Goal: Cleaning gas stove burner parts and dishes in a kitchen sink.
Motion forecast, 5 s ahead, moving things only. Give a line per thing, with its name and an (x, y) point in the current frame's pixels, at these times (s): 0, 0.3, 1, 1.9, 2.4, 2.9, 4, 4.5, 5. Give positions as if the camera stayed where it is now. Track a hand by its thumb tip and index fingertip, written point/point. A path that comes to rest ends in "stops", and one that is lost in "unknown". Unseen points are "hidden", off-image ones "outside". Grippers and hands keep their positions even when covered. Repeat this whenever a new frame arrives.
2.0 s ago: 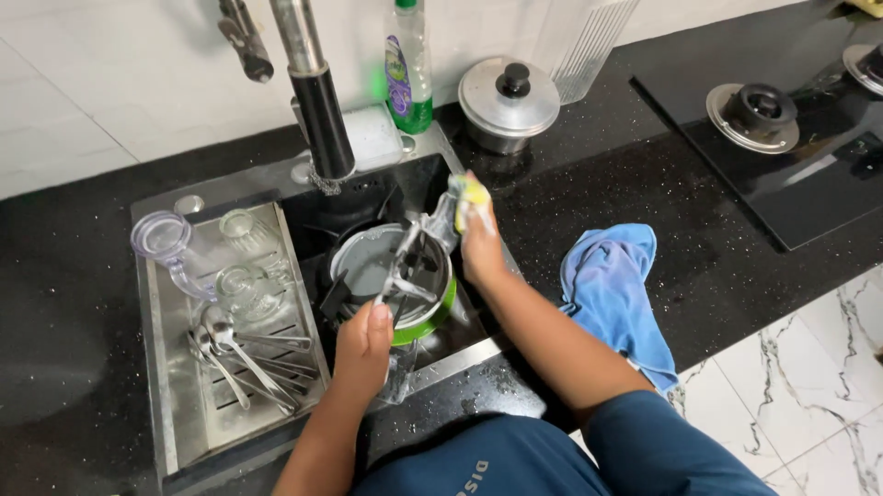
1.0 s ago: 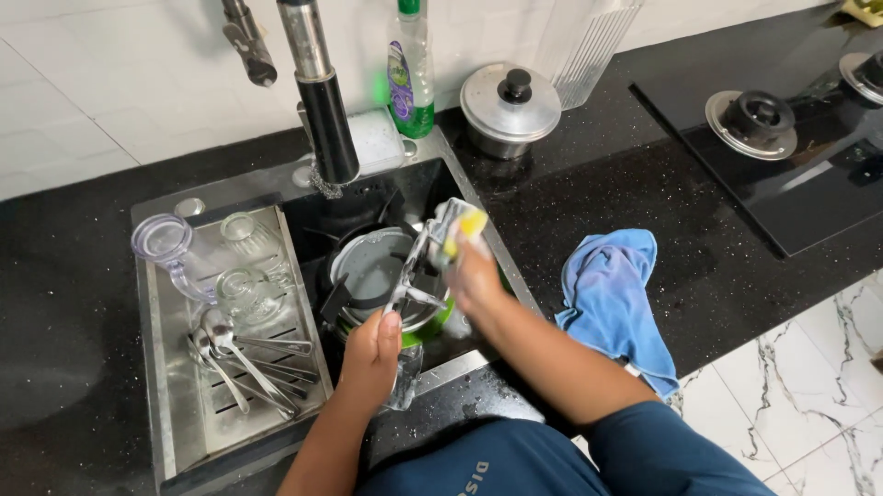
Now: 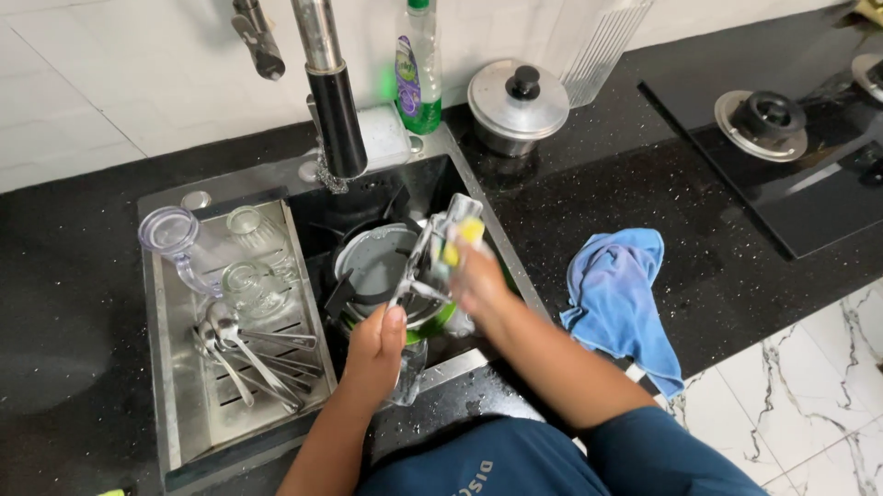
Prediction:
black metal burner grate: (422, 287) (427, 281) (431, 280) (433, 279) (412, 307) (403, 294) (406, 281) (410, 278) (413, 277)
yellow sponge: (464, 238) (483, 212) (470, 236) (456, 259) (417, 271) (416, 258) (424, 227) (429, 229) (444, 218)
left hand: (397, 311)/(401, 335) (399, 311)/(402, 334) (366, 317)/(411, 302) (387, 293)/(405, 295) (382, 315)/(392, 314) (359, 323)/(376, 312) (369, 317)/(387, 309) stops
right hand: (458, 230)/(451, 225) (477, 210)/(470, 206) (469, 213)/(454, 226) (451, 291)/(442, 234) (421, 287)/(409, 270) (418, 273)/(405, 251) (430, 238)/(409, 225) (428, 248)/(412, 202) (436, 250)/(430, 201)

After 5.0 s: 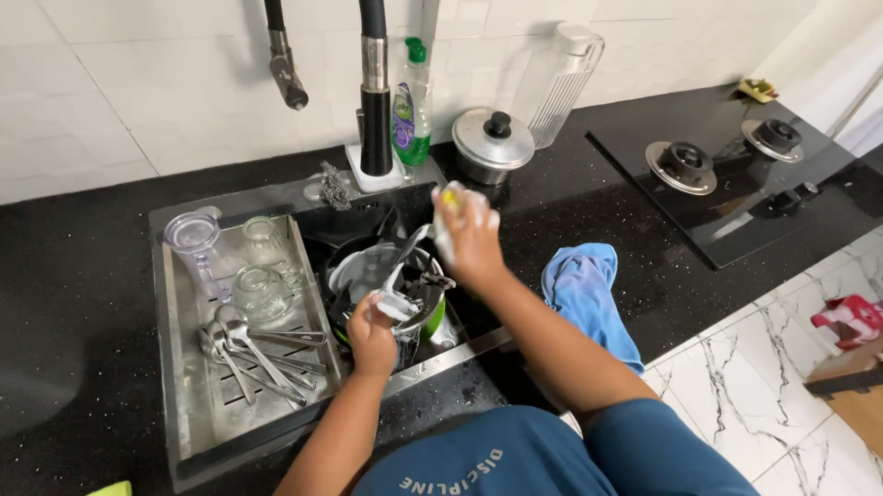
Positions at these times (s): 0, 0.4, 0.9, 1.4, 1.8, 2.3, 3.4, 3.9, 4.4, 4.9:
black metal burner grate: (417, 267) (414, 267) (412, 271) (408, 267) (411, 271) (416, 270) (416, 276) (420, 272) (421, 279) (423, 292)
yellow sponge: (447, 211) (437, 220) (436, 217) (433, 211) (463, 227) (461, 229) (458, 246) (449, 253) (464, 241) (442, 251)
left hand: (378, 299)/(393, 297) (376, 297)/(392, 300) (376, 299)/(391, 300) (372, 296)/(388, 300) (374, 299)/(387, 298) (377, 296)/(393, 297) (379, 301)/(390, 298) (380, 304)/(385, 296) (371, 299)/(387, 303) (382, 299)/(417, 294)
right hand: (439, 239)/(437, 196) (433, 242)/(427, 207) (434, 241)/(425, 205) (431, 236)/(424, 202) (468, 223)/(451, 214) (465, 228)/(455, 221) (452, 235)/(451, 227) (446, 244)/(443, 238) (448, 230)/(449, 227) (425, 262)/(428, 233)

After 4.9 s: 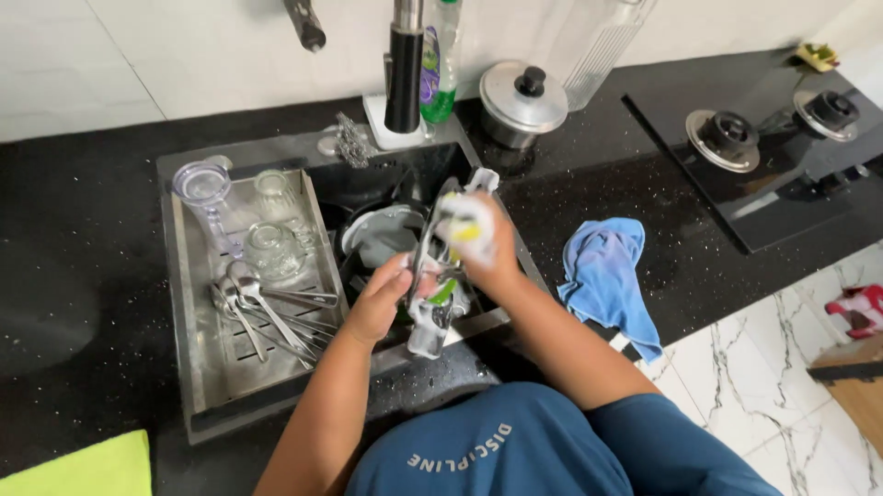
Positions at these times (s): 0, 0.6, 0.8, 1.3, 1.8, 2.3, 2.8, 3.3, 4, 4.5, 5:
black metal burner grate: (440, 266) (425, 251) (424, 256) (428, 253) (426, 252) (423, 246) (420, 247) (430, 259) (421, 241) (413, 241) (411, 243)
yellow sponge: (464, 225) (452, 206) (414, 234) (425, 229) (445, 205) (445, 188) (441, 191) (485, 169) (479, 117) (392, 112) (392, 112)
left hand: (398, 272)/(433, 267) (392, 257)/(411, 256) (393, 258)/(411, 261) (399, 258)/(415, 269) (399, 257)/(413, 269) (390, 258)/(409, 262) (386, 260)/(400, 267) (398, 262)/(407, 269) (372, 260)/(388, 256) (369, 254)/(385, 254) (373, 211)/(387, 237)
right hand: (444, 235)/(449, 204) (438, 241)/(423, 193) (418, 235)/(392, 216) (425, 236)/(411, 224) (435, 222)/(429, 208) (433, 210)/(425, 195) (437, 209)/(429, 186) (480, 197)/(476, 156) (472, 118)/(464, 93) (388, 82)/(382, 51) outside

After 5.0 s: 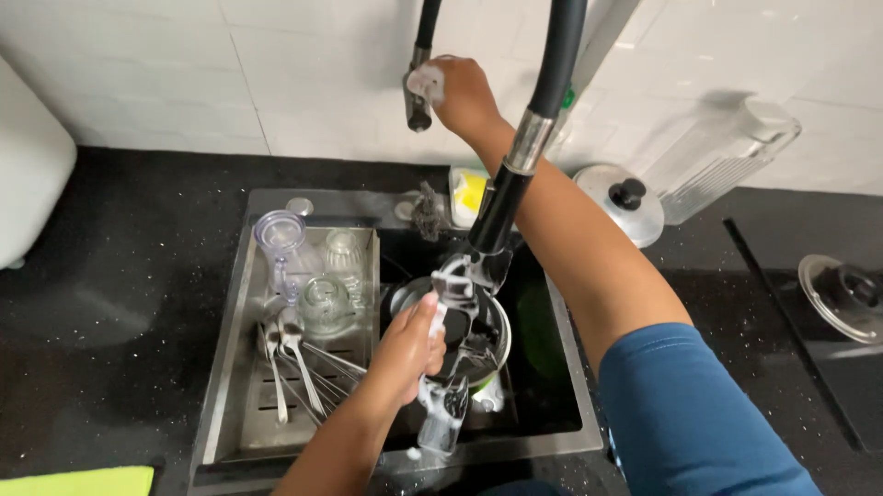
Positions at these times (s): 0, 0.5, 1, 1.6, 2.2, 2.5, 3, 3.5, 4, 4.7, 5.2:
black metal burner grate: (459, 339) (457, 337) (449, 316) (460, 319) (456, 323) (455, 318) (457, 308) (456, 313) (458, 326) (454, 320) (455, 318)
left hand: (431, 296)/(438, 325) (436, 281)/(446, 303) (422, 250)/(430, 278) (434, 242)/(444, 265) (438, 252)/(446, 277) (437, 245)/(441, 273) (446, 240)/(451, 268) (440, 254)/(446, 276) stops
right hand: (430, 83)/(419, 75) (433, 118)/(436, 103) (437, 242)/(438, 229) (454, 261)/(436, 235) (440, 242)/(452, 238) (457, 240)/(457, 226) (472, 226)/(463, 235) (464, 227)/(461, 230) (458, 243)/(456, 247) (454, 249)/(452, 252) (459, 243)/(460, 249)

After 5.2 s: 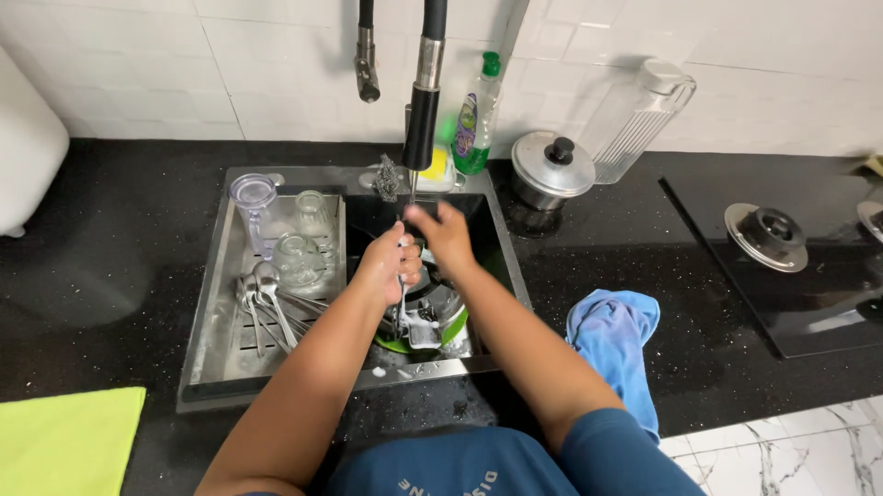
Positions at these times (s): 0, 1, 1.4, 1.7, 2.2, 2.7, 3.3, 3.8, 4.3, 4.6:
black metal burner grate: (414, 281) (427, 246) (427, 244) (416, 241) (422, 241) (425, 239) (417, 253) (409, 255) stops
left hand: (399, 223)/(404, 243) (422, 193)/(415, 211) (427, 188)/(416, 206) (423, 182)/(414, 197) (425, 191)/(418, 211) (422, 211)/(415, 230) (388, 214)/(404, 217) (385, 197)/(400, 208) stops
right hand: (412, 210)/(414, 216) (457, 178)/(446, 186) (458, 179)/(444, 187) (447, 186)/(436, 190) (457, 180)/(444, 193) (464, 173)/(453, 191) (438, 195)/(433, 195) (404, 197)/(404, 192) (395, 195)/(394, 186) (394, 197)/(393, 188)

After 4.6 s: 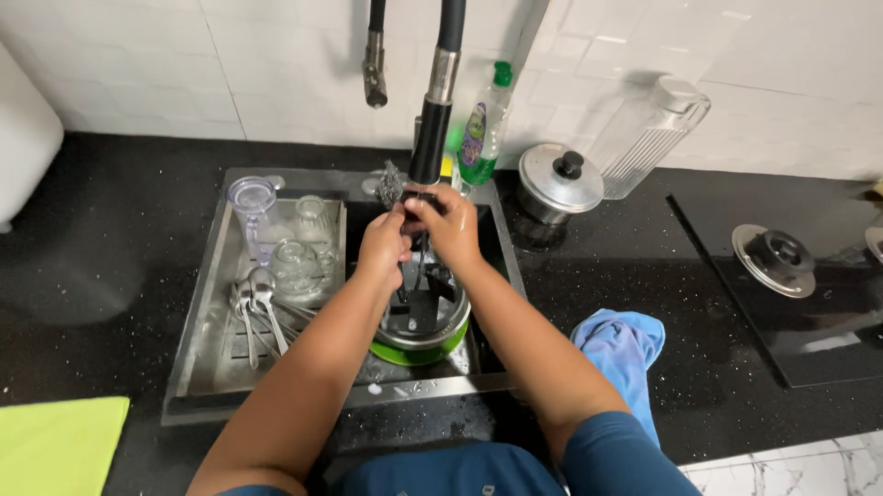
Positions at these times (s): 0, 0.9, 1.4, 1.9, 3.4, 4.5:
black metal burner grate: (421, 267) (429, 258) (429, 239) (423, 256) (412, 264) (435, 255)
left hand: (397, 204)/(412, 216) (416, 193)/(432, 200) (446, 179)/(444, 189) (415, 227)/(416, 246) (397, 203)/(409, 216) (415, 253)/(422, 244)
right hand: (411, 206)/(411, 196) (435, 193)/(428, 189) (463, 171)/(454, 174) (493, 182)/(478, 188) (418, 218)/(417, 208) (493, 194)/(473, 200)

